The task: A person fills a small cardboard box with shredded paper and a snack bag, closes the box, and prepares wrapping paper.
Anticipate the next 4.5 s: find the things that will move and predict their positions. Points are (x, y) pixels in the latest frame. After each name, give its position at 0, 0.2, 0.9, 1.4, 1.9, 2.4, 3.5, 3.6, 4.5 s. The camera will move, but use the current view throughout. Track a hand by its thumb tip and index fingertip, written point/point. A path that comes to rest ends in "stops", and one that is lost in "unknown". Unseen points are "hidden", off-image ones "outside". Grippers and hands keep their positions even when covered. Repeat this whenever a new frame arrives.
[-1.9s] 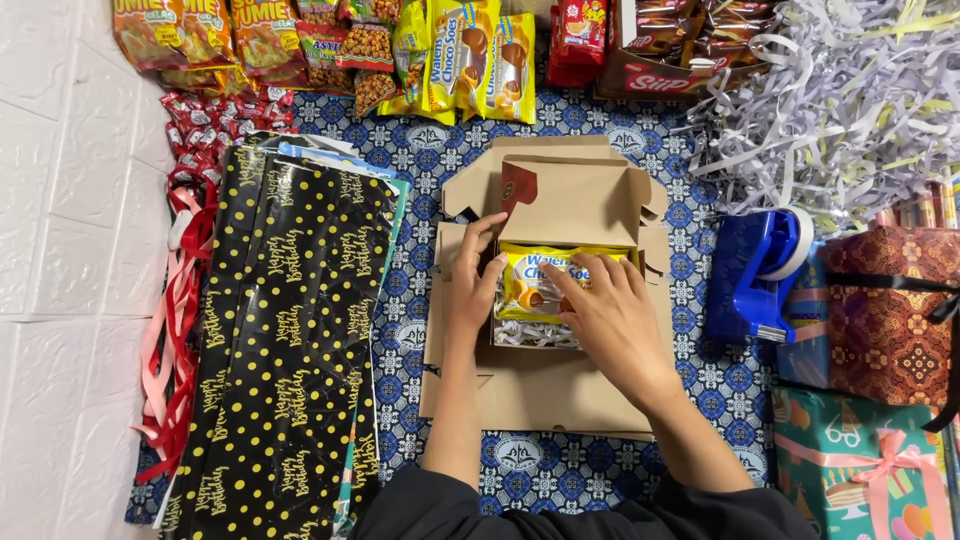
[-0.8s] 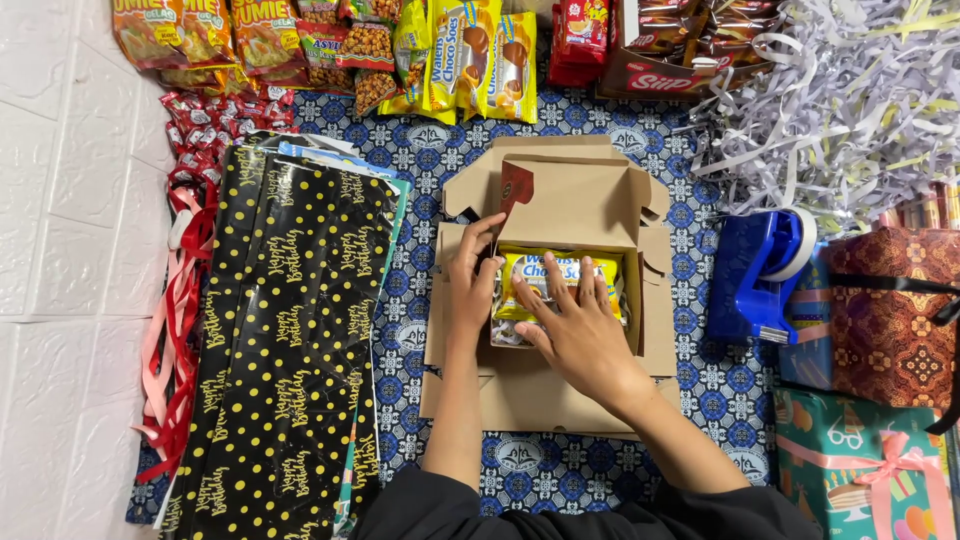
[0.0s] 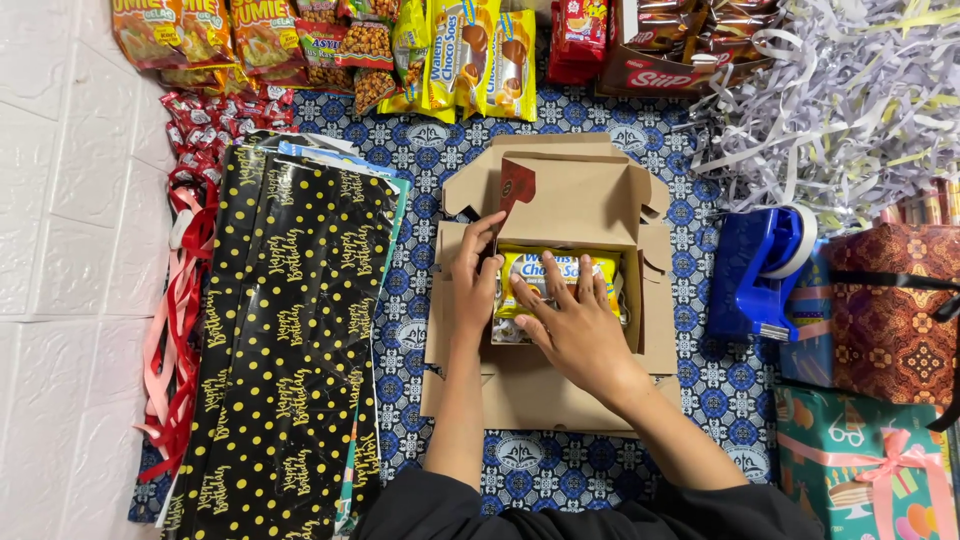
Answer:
right hand: (516, 319)/(510, 278) (518, 326)/(511, 281) (514, 325)/(516, 280) (529, 325)/(523, 293) (532, 327)/(526, 293) (542, 323)/(529, 288) (732, 41)/(724, 32) (731, 37)/(731, 24) (574, 292)/(561, 249)

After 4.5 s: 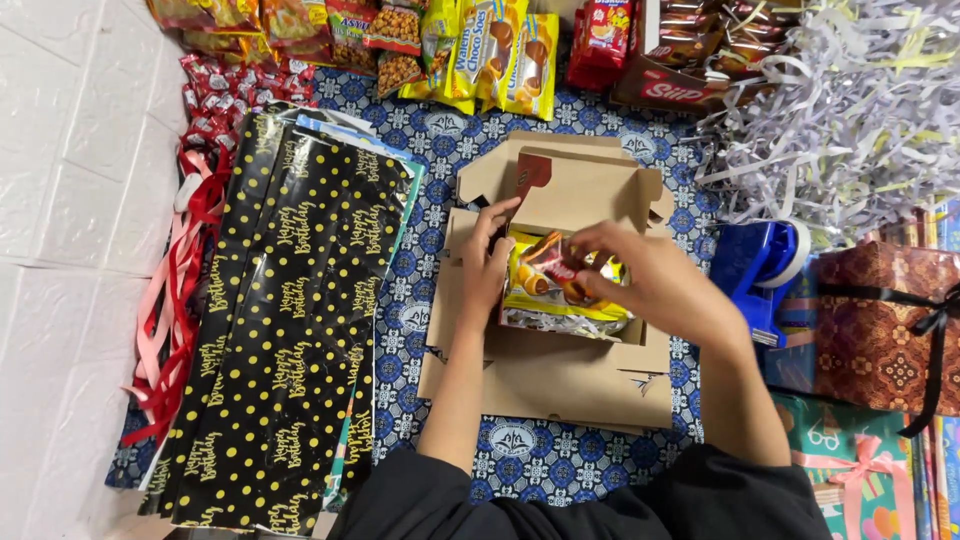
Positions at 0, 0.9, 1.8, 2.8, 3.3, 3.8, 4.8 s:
brown Siip snack packet: (552, 264) (539, 311) (546, 310) (553, 303) stops
red Biskuat snack packet: (606, 29) (606, 29) (606, 29) (608, 25) (643, 140) (599, 281) (588, 295)
right hand: (585, 279)/(575, 238) (541, 321)/(535, 306) (547, 314)/(549, 301) (631, 34)/(630, 25) (712, 160)/(702, 156) (625, 296)/(606, 267) (589, 311)/(587, 275)

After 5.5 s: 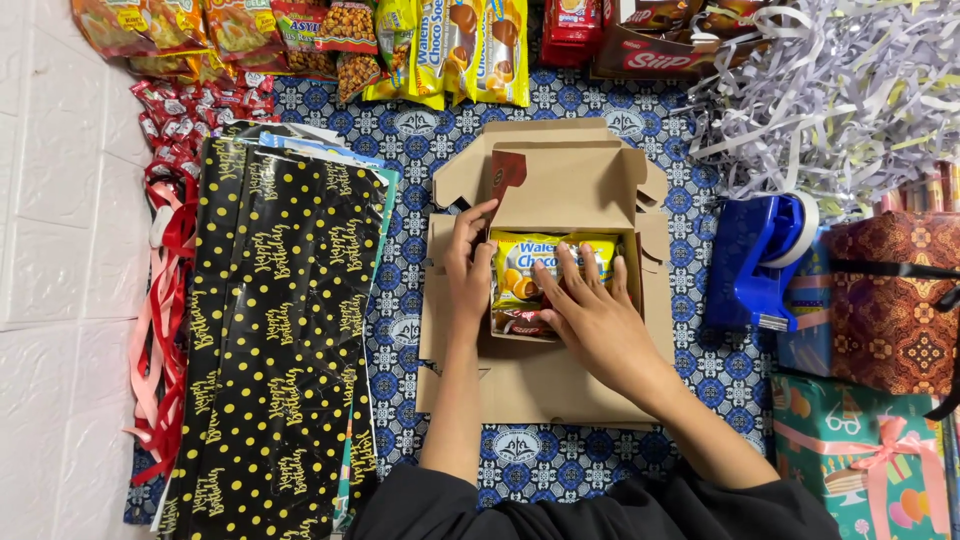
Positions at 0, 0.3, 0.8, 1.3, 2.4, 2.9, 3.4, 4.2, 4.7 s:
small cardboard box with floral lid: (564, 270) (565, 270) (565, 270) (564, 273) (563, 269) (571, 247) stops
left hand: (492, 238)/(496, 204) (491, 239)/(495, 201) (492, 239)/(496, 203) (492, 240)/(496, 202) (494, 241)/(495, 204) (500, 230)/(499, 182) (515, 235)/(491, 167) (491, 227)/(487, 182) (497, 230)/(490, 182)
right hand: (543, 313)/(536, 267) (528, 318)/(521, 267) (521, 327)/(516, 277) (534, 315)/(517, 270) (587, 268)/(580, 224) (654, 200)/(645, 196) (650, 219)/(631, 173) (634, 234)/(630, 182) (635, 234)/(630, 180)

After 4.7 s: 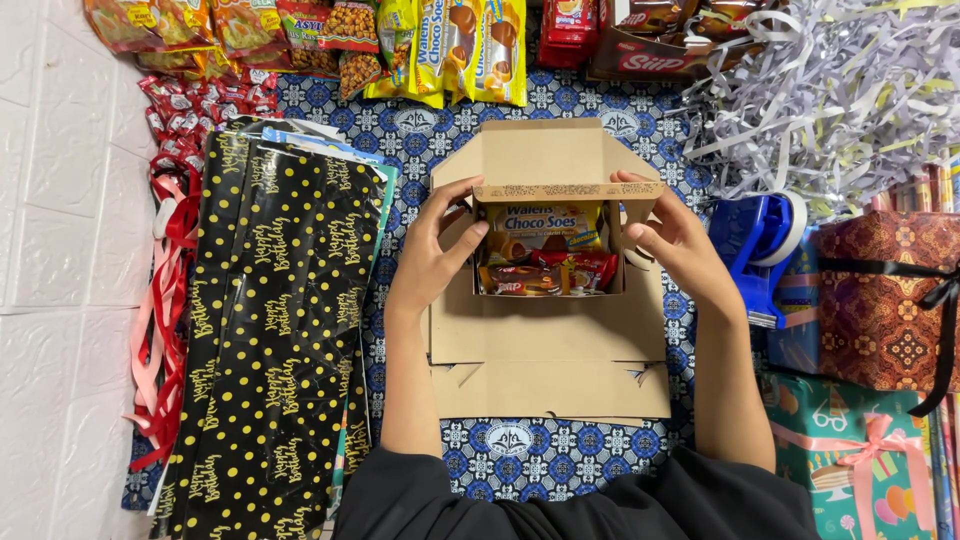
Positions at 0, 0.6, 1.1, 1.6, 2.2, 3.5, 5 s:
right hand: (622, 230)/(618, 177) (623, 229)/(619, 176) (624, 230)/(618, 178) (624, 228)/(617, 175) (622, 231)/(618, 175) (622, 263)/(607, 189) (621, 262)/(604, 185)

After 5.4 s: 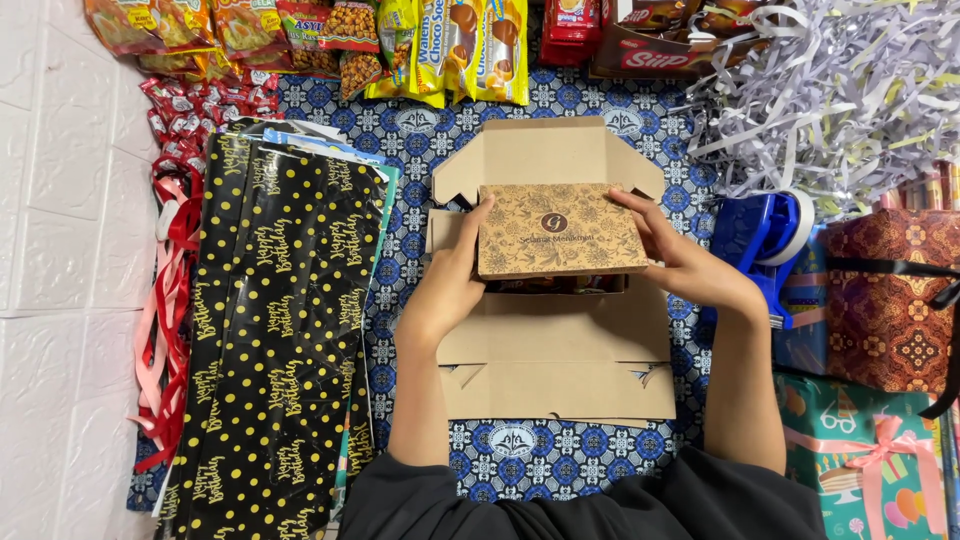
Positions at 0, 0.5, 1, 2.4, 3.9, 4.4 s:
left hand: (472, 286)/(491, 200) (482, 292)/(485, 197) (505, 305)/(524, 276) (506, 289)/(515, 263) (504, 285)/(517, 265) (490, 276)/(505, 252)
right hand: (626, 263)/(605, 181) (627, 270)/(623, 192) (622, 285)/(612, 269) (612, 282)/(602, 247) (605, 276)/(595, 246) (615, 277)/(607, 244)

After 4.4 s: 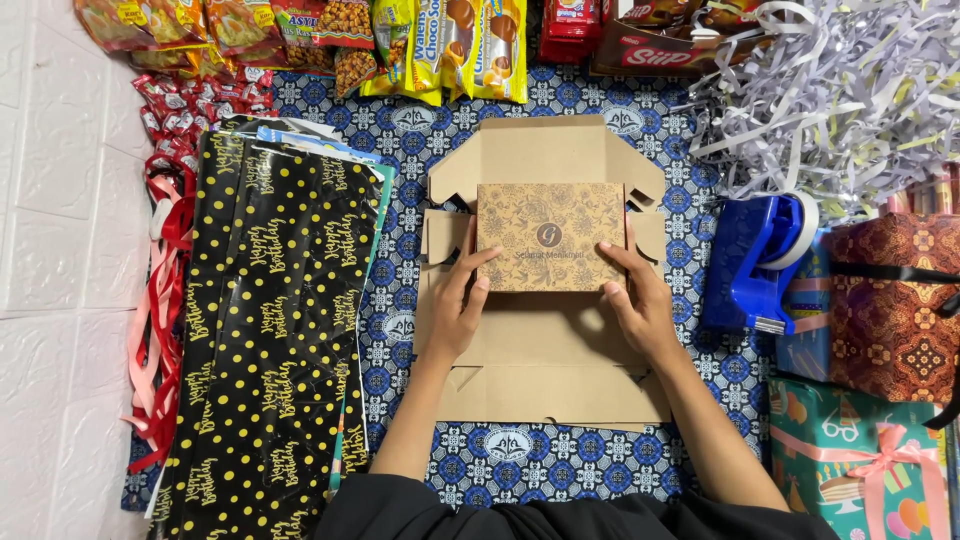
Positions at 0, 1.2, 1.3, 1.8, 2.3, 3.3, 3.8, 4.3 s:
small cardboard box with floral lid: (550, 237) (554, 128) (552, 126) (527, 152) stops
black and gold birthday wrapping paper sheet: (270, 332) (270, 332) (270, 332) (270, 332) (276, 338) (289, 235) (560, 240) (586, 279)
left hand: (484, 280)/(500, 255) (486, 165)/(503, 137) (497, 173)/(501, 136) (410, 179)/(380, 131) (353, 347)/(309, 315) (172, 478)/(189, 450) (449, 347)/(450, 369) (509, 267)/(513, 283)
right hand: (612, 282)/(604, 248) (610, 170)/(596, 145) (601, 173)/(599, 139) (641, 174)/(644, 138) (661, 183)/(664, 156) (440, 394)/(417, 397) (450, 423)/(426, 416) (527, 423)/(541, 426)

